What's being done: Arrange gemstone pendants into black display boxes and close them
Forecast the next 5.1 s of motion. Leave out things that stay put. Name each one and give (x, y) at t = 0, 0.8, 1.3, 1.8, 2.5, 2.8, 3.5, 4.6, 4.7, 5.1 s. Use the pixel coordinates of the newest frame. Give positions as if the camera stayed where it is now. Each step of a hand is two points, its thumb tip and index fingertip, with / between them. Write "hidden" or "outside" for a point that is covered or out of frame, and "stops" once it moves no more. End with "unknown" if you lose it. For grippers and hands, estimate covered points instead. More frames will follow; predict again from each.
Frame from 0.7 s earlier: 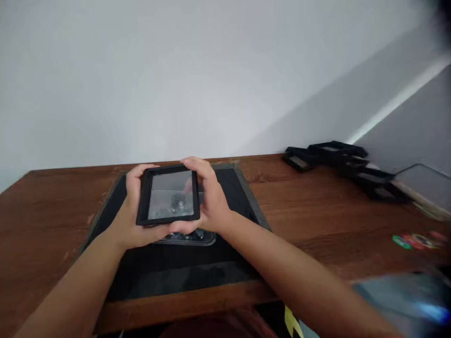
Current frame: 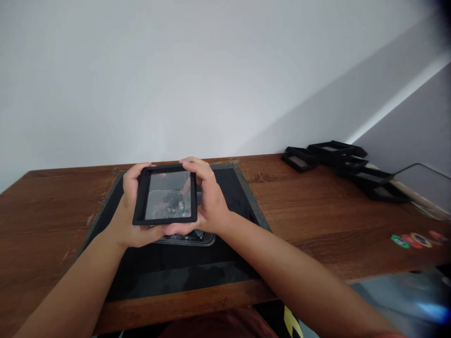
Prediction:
left hand: (175, 232)/(151, 163) (174, 232)/(149, 164) (179, 228)/(152, 163) (161, 218)/(151, 166) (166, 217)/(153, 165) (166, 218)/(152, 165) (166, 217)/(151, 166) (169, 218)/(148, 153) (169, 217)/(148, 152) (170, 215)/(142, 149)

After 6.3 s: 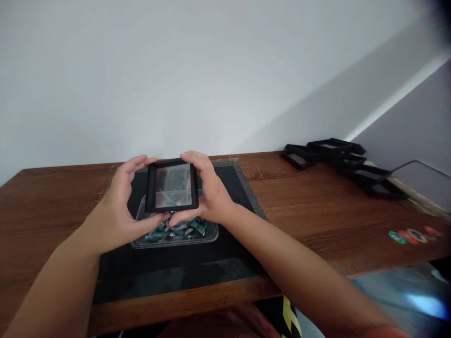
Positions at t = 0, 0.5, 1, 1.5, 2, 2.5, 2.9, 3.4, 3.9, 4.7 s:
black hinged display box with clear windows: (173, 186) (166, 195) (166, 193) (167, 193) (168, 193) (167, 193) (165, 192) stops
left hand: (165, 214)/(149, 155) (165, 220)/(154, 162) (166, 220)/(145, 163) (167, 216)/(146, 162) (167, 218)/(151, 161) (166, 217)/(151, 162) (167, 219)/(152, 166) stops
right hand: (164, 224)/(179, 156) (161, 237)/(170, 162) (163, 234)/(172, 160) stops

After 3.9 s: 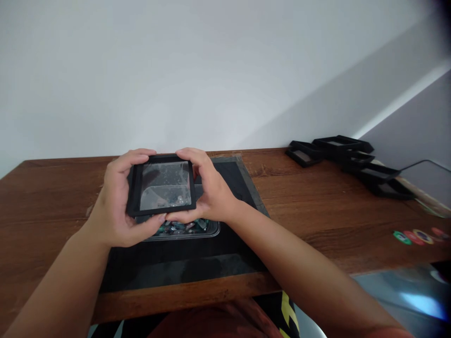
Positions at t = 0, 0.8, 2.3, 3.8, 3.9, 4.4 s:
black hinged display box with clear windows: (164, 185) (163, 185) (149, 191) (229, 127) (236, 137) (215, 167)
right hand: (166, 226)/(175, 155) (165, 225)/(174, 153) (157, 235)/(170, 152) (217, 166)/(230, 144) (227, 165)/(237, 148) (219, 194)/(221, 174)

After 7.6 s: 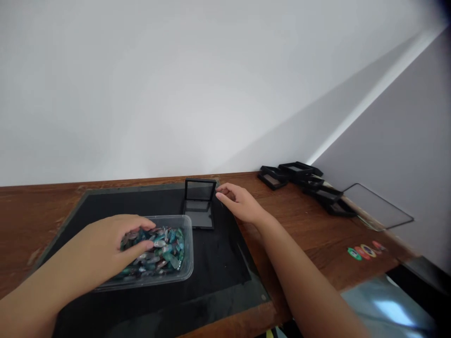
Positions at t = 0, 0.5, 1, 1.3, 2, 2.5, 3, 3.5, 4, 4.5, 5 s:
small pale pink gemstone pendant: hidden hidden hidden hidden (161, 230) (161, 231) (178, 247) (180, 247) (186, 237) (199, 211) (197, 212)
left hand: (153, 240)/(153, 230) (148, 250)/(155, 234) (149, 241)/(155, 238) (150, 238)/(154, 235) (157, 234)/(160, 228) (160, 231)/(157, 225) (173, 244)/(170, 224) (178, 245)/(175, 223) (179, 243)/(180, 218) (173, 236)/(173, 213) (171, 234)/(172, 212)
right hand: (217, 194)/(216, 194) (214, 196)/(217, 180) (214, 196)/(216, 179) (213, 197)/(212, 185) (214, 196)/(213, 185) (216, 201)/(215, 195) (175, 264)/(176, 234) (175, 258)/(171, 239) (182, 248)/(179, 231) (196, 217)/(191, 204) (194, 218)/(190, 205)

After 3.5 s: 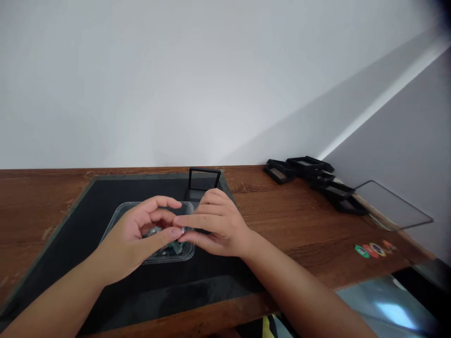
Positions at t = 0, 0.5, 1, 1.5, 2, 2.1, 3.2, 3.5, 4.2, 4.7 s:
small pale pink gemstone pendant: (183, 230) (189, 220) (202, 197) (200, 197) (199, 193) (202, 190) (202, 201) (203, 202) (199, 205) (199, 203)
left hand: (181, 228)/(178, 208) (181, 226)/(183, 203) (175, 219)/(177, 198) (174, 217)/(176, 197) (169, 213)/(170, 196) (169, 217)/(172, 203) (172, 230)/(174, 218) (172, 232)/(173, 219) stops
right hand: (177, 240)/(174, 221) (185, 230)/(182, 214) (199, 203)/(194, 189) (197, 204)/(193, 191) (197, 199)/(195, 187) (198, 197)/(195, 186) (206, 201)/(198, 199) (208, 201)/(202, 201) (201, 203)/(199, 205) (201, 203)/(202, 205)

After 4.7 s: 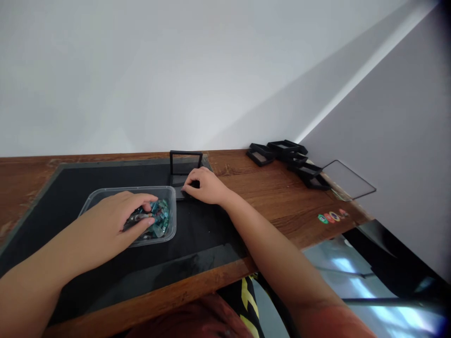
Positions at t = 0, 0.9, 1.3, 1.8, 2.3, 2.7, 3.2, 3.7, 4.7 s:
right hand: (184, 187)/(185, 190) (187, 187)/(180, 184) (184, 187)/(179, 182) (186, 186)/(181, 181) (185, 183)/(177, 180) (179, 188)/(177, 188) (185, 186)/(180, 187) (185, 183)/(182, 182) (186, 187)/(179, 183)

